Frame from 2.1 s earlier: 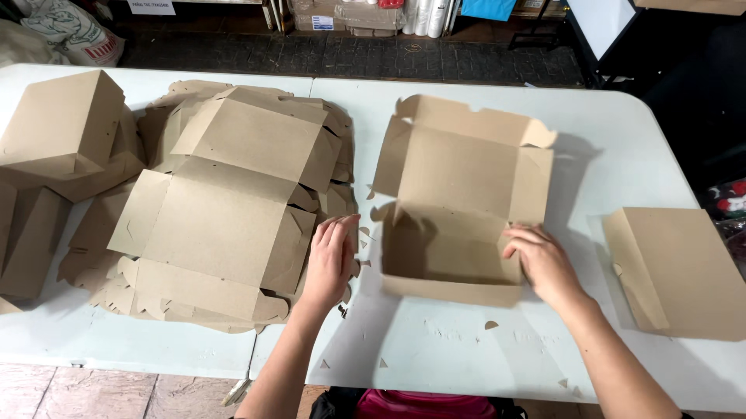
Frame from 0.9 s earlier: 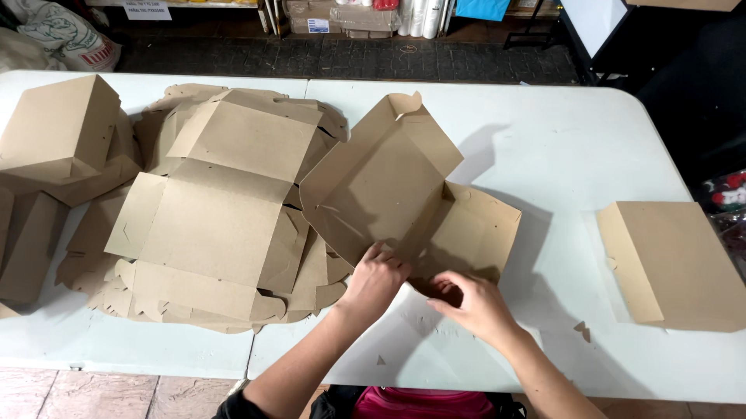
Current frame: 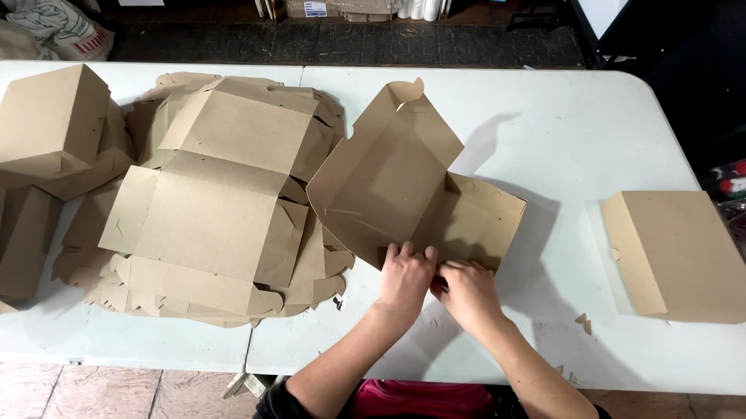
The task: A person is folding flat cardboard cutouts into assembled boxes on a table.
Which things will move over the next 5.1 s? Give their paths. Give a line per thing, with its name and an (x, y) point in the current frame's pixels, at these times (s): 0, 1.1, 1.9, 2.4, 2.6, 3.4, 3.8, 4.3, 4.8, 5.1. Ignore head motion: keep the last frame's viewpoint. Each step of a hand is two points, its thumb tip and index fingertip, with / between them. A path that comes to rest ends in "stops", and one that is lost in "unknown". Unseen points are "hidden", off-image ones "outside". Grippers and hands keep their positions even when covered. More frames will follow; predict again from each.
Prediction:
brown cardboard clamshell box: (414, 196) (449, 208) (441, 210) (449, 208) (452, 207) (443, 209) (444, 206) (449, 207) (450, 213) (473, 210)
left hand: (410, 272)/(422, 265) (391, 278)/(382, 276) (393, 287)/(389, 288) (411, 290)/(396, 290) (412, 292)/(398, 292) (395, 293)/(388, 287) (378, 291)/(378, 291) (393, 280)/(392, 286) (328, 278)/(342, 228) (347, 248)/(385, 222)
right hand: (435, 282)/(435, 279) (416, 308)/(414, 275) (427, 284)/(422, 277) (428, 288)/(423, 287) (430, 287)/(424, 287) (426, 282)/(431, 284) (425, 281)/(433, 284) (428, 285)/(426, 287) (466, 291)/(465, 294) (542, 281)/(541, 292)

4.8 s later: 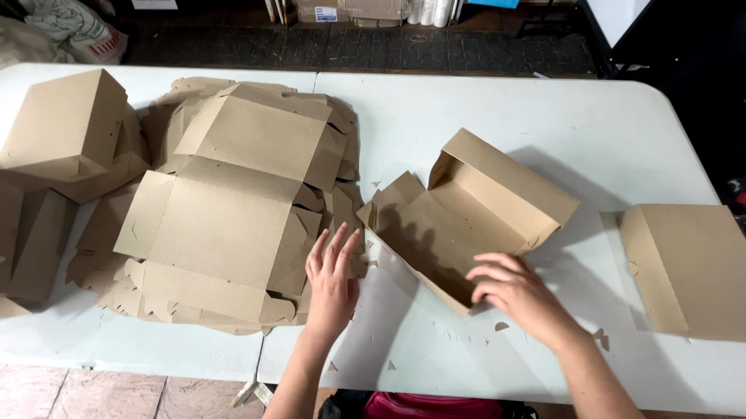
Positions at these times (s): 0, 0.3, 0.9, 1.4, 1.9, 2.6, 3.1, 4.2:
brown cardboard clamshell box: (466, 221) (489, 218) (502, 216) (442, 217) (446, 224) (450, 223) (450, 224) (459, 226)
left hand: (343, 284)/(359, 235) (361, 254)/(401, 229) (400, 242)/(425, 240) (403, 280)/(431, 279) (463, 281)/(451, 282) (475, 288)/(459, 293) (470, 286)/(459, 293) (499, 313)/(498, 299)
right hand: (481, 300)/(480, 304) (558, 292)/(558, 303) (602, 257)/(583, 264) (488, 318)/(486, 292) (510, 307)/(518, 318) (513, 303)/(523, 317) (522, 317)/(521, 317) (519, 284)/(525, 267)

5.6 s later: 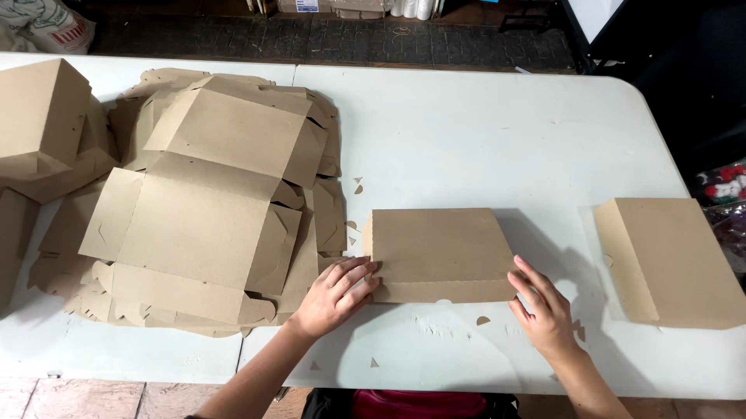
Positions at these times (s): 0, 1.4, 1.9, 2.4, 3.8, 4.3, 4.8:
brown cardboard clamshell box: (439, 253) (445, 263) (709, 254) (690, 259) stops
brown cardboard box cutout: (206, 196) (206, 196) (206, 196) (206, 196) (231, 71) (392, 212) (386, 218)
left hand: (369, 284)/(375, 277) (399, 312)/(393, 276) (333, 290)/(326, 265) (285, 274)/(250, 239) (63, 125)/(39, 166) (321, 267)/(313, 282) (338, 307)/(355, 279)
right hand: (521, 286)/(511, 275) (503, 293)/(502, 296) outside (725, 338)/(706, 322) (477, 285)/(474, 251) (484, 288)/(491, 252) (443, 302)/(426, 310)

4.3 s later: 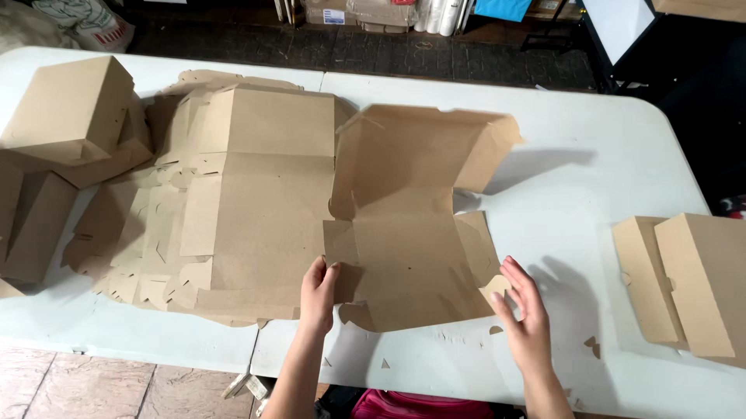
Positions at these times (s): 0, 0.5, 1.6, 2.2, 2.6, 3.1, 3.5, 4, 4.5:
brown cardboard box cutout: (408, 218) (403, 222) (414, 229) (406, 226) (405, 226) (453, 222) (456, 222) (440, 214) (443, 220)
left hand: (335, 267)/(327, 281) (351, 305)/(370, 279) (458, 293)/(452, 297) (458, 299)/(453, 301) (450, 300)/(459, 299) (435, 274)/(441, 281) (437, 295)/(437, 298) (381, 289)/(381, 285) (409, 326)/(404, 333)
right hand: (496, 296)/(505, 262) (454, 308)/(437, 314) (516, 346)/(513, 343) (481, 317)/(486, 326) (516, 332)/(508, 313) (538, 315)/(534, 302) (467, 334)/(474, 316) (457, 312)/(459, 307) (453, 310)/(452, 307)

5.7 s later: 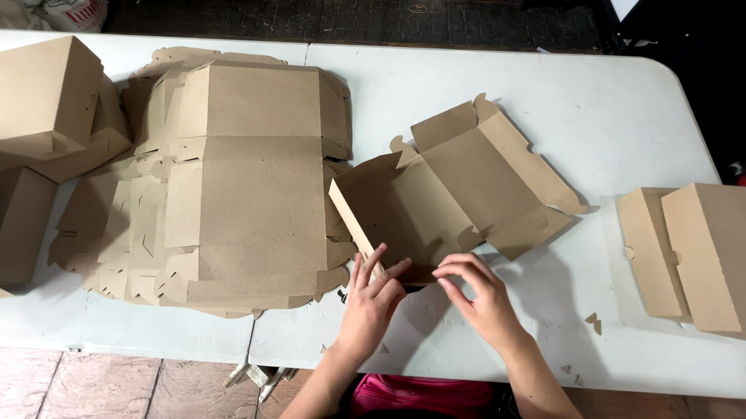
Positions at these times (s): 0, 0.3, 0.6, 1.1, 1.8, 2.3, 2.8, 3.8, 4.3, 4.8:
brown cardboard box cutout: (449, 198) (458, 214) (460, 215) (467, 210) (476, 202) (481, 235) (476, 249) (351, 213) (353, 213) (358, 206)
left hand: (402, 287)/(394, 298) (368, 282)/(365, 272) (408, 276)/(400, 263) (414, 268)/(408, 268) (406, 269)/(415, 258) (381, 285)/(400, 258) (408, 290)/(415, 273) (353, 298)/(370, 282) (357, 302)/(375, 287) (366, 278)/(385, 270)
right hand: (448, 278)/(442, 275) (475, 272)/(473, 242) (463, 277)/(465, 274) (443, 266)/(445, 263) (447, 272)/(436, 268) (579, 257)/(553, 234) (620, 297)/(549, 279) (414, 282)/(415, 279) (415, 279)/(418, 279) (421, 282)/(433, 275)

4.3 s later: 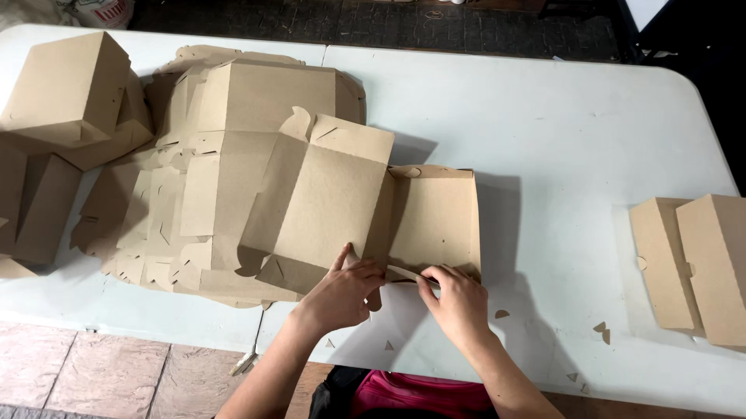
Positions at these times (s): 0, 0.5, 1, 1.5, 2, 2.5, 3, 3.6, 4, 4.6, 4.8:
brown cardboard box cutout: (364, 212) (368, 206) (375, 210) (456, 206) (447, 205) (454, 199) (463, 197) (460, 211) (473, 211) (489, 229) (486, 223)
left hand: (363, 299)/(381, 286) (374, 276)/(393, 270) (409, 296)/(412, 272) (389, 276)/(387, 274) (375, 297)/(374, 268) (396, 271)/(395, 275) (408, 267)/(407, 271) (363, 265)/(383, 246) (453, 297)/(446, 293) (459, 303)/(454, 296) (468, 295)/(459, 291)
right hand: (422, 279)/(424, 280) (427, 283)/(440, 276) (441, 277)/(431, 269) (489, 273)/(481, 258) (428, 269)/(431, 273) (444, 274)/(434, 266) (444, 272)/(437, 269) (469, 293)/(464, 300) (473, 306)/(456, 283) (509, 336)/(499, 329) (517, 330)/(523, 338)

